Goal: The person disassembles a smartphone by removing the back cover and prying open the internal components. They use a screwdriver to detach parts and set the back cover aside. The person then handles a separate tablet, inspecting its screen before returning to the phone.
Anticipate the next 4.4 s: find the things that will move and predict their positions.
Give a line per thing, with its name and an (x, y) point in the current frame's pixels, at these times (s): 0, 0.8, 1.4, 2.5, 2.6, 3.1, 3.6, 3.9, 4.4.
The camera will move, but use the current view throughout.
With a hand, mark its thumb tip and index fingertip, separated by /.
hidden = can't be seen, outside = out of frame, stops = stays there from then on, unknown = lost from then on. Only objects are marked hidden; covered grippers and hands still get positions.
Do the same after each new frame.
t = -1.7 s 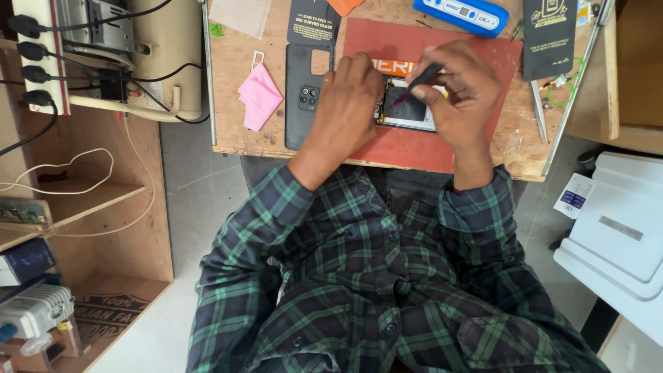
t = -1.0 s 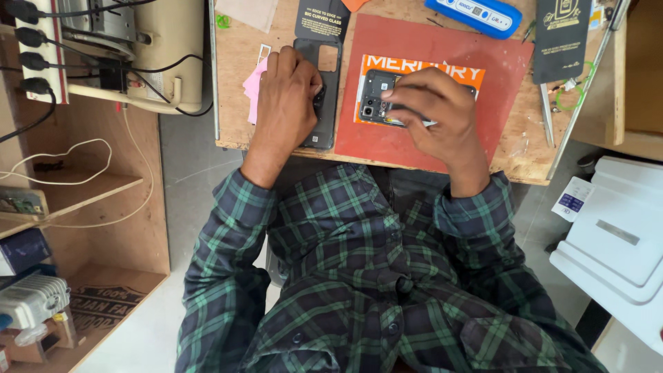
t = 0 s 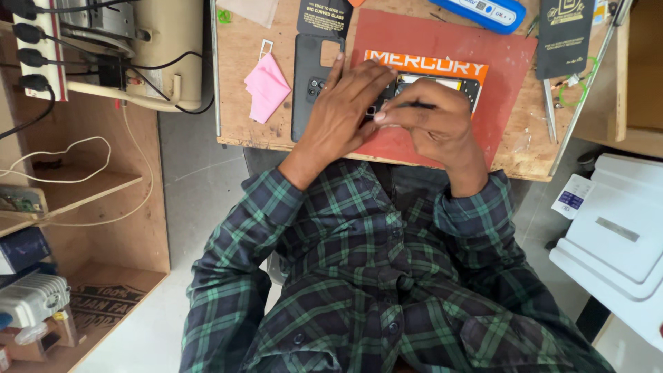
black and purple screwdriver: (410, 105) (406, 104) (406, 103) (437, 62) (439, 58) (443, 58) (414, 73) (404, 81) (397, 84)
left hand: (380, 123)/(395, 68) (382, 121)/(391, 72) (384, 119)/(390, 97) (382, 112)/(383, 100) (378, 117)/(382, 107) (375, 119)/(372, 111) (320, 112)/(322, 109) (324, 110)/(326, 98) (376, 129)/(368, 55)
right hand: (399, 119)/(381, 116) (398, 104)/(392, 89) (402, 100)/(392, 87) (445, 57)/(473, 18) (447, 53)/(476, 15) (454, 51)/(486, 13) (416, 75)/(433, 40) (403, 81)/(410, 56) (380, 96)/(366, 72)

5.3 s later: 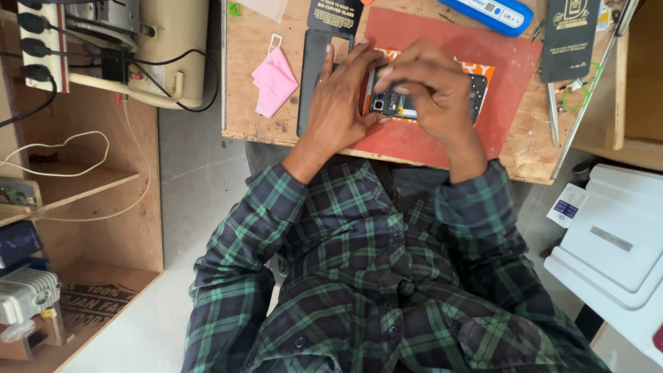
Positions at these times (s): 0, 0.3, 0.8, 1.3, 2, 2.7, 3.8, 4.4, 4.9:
black and purple screwdriver: (399, 86) (401, 84) (400, 78) (411, 78) (425, 63) (490, 61) (512, 59) (523, 69) (494, 63)
left hand: (385, 124)/(381, 56) (386, 122)/(381, 55) (385, 124)/(390, 73) (385, 123)/(387, 84) (386, 104)/(389, 94) (426, 95)/(432, 84) (468, 99)/(467, 96) (391, 93)/(399, 87) (377, 116)/(379, 114)
right hand: (390, 78)/(387, 64) (398, 79)/(386, 63) (393, 77)/(389, 57) (393, 79)/(397, 54) (407, 71)/(445, 24) (476, 69)/(534, 30) (512, 63)/(565, 8) (530, 73)/(581, 36) (498, 67)/(551, 27)

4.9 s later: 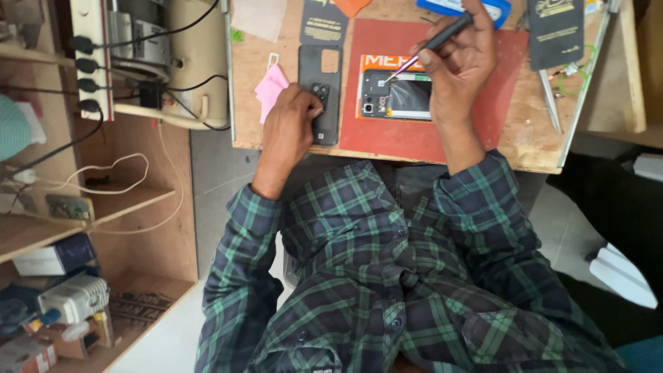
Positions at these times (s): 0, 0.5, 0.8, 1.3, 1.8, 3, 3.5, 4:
black and purple screwdriver: (427, 48) (400, 63) (403, 77) hidden hidden (436, 26) (470, 34) (470, 34)
black tablet with red back: hidden hidden hidden outside outside outside (645, 123) (431, 178)
left hand: (316, 109)/(315, 107) (371, 122)/(366, 61) (379, 117)/(376, 59) (378, 113)/(378, 68) (378, 111)/(378, 73) (655, 158)/(649, 134) (397, 105)/(406, 96) (355, 153)/(360, 143)
right hand: (420, 50)/(465, 5) (382, 76)/(405, 32) (381, 75)/(393, 46) (372, 100)/(357, 67) (379, 75)/(369, 45) (448, 49)/(459, 13) (602, 105)/(461, 97) (412, 177)/(358, 148)

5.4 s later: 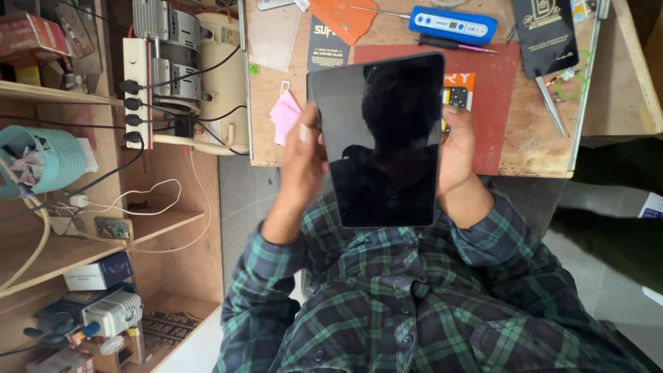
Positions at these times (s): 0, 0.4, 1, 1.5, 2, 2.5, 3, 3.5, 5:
left hand: (301, 114)/(325, 88) (308, 128)/(333, 105) (306, 128)/(336, 109) (306, 125)/(330, 101) (308, 118)/(324, 91) (307, 119)/(324, 92) (307, 121)/(321, 93) (306, 118)/(322, 94) (301, 120)/(319, 99)
right hand: (446, 106)/(394, 87) (452, 118)/(407, 105) (452, 119)/(409, 102) (448, 124)/(409, 120) (442, 119)/(422, 143) (439, 117)/(410, 112) (439, 118)/(406, 106) (439, 116)/(405, 99) (432, 119)/(403, 129)

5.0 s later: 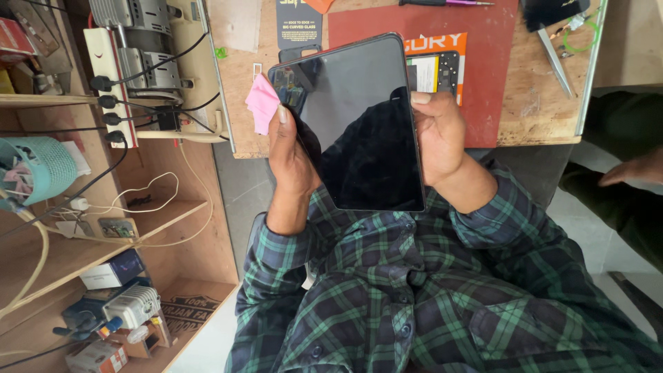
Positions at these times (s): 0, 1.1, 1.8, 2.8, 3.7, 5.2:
black tablet with red back: (354, 124) (287, 159) (288, 191) (293, 191) (289, 203) (293, 208)
left hand: (281, 112)/(298, 85) (252, 99)/(283, 102) (180, 269)/(290, 133) (187, 267)/(289, 130) (169, 246)/(283, 163) (189, 268)/(313, 167)
right hand: (421, 97)/(390, 111) (350, 170)/(350, 128) (355, 191)/(354, 153) (356, 186)/(354, 151) (347, 206)/(353, 174) (351, 204)/(353, 170)

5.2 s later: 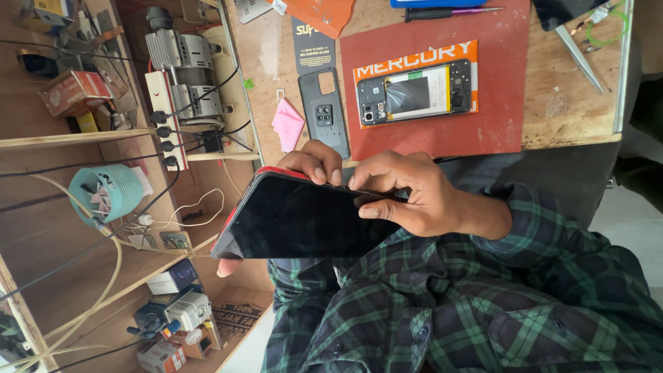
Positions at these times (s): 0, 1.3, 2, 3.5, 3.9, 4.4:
black tablet with red back: (306, 218) (314, 183) (322, 162) (322, 170) stops
left hand: (218, 272)/(319, 179) (233, 225)/(317, 145) (239, 177)/(317, 99) (239, 197)/(313, 112) (247, 197)/(308, 122) (253, 195)/(312, 121)
right hand: (362, 211)/(361, 180) (364, 176)/(362, 147) (368, 154)/(368, 126) (367, 159)/(368, 132) stops

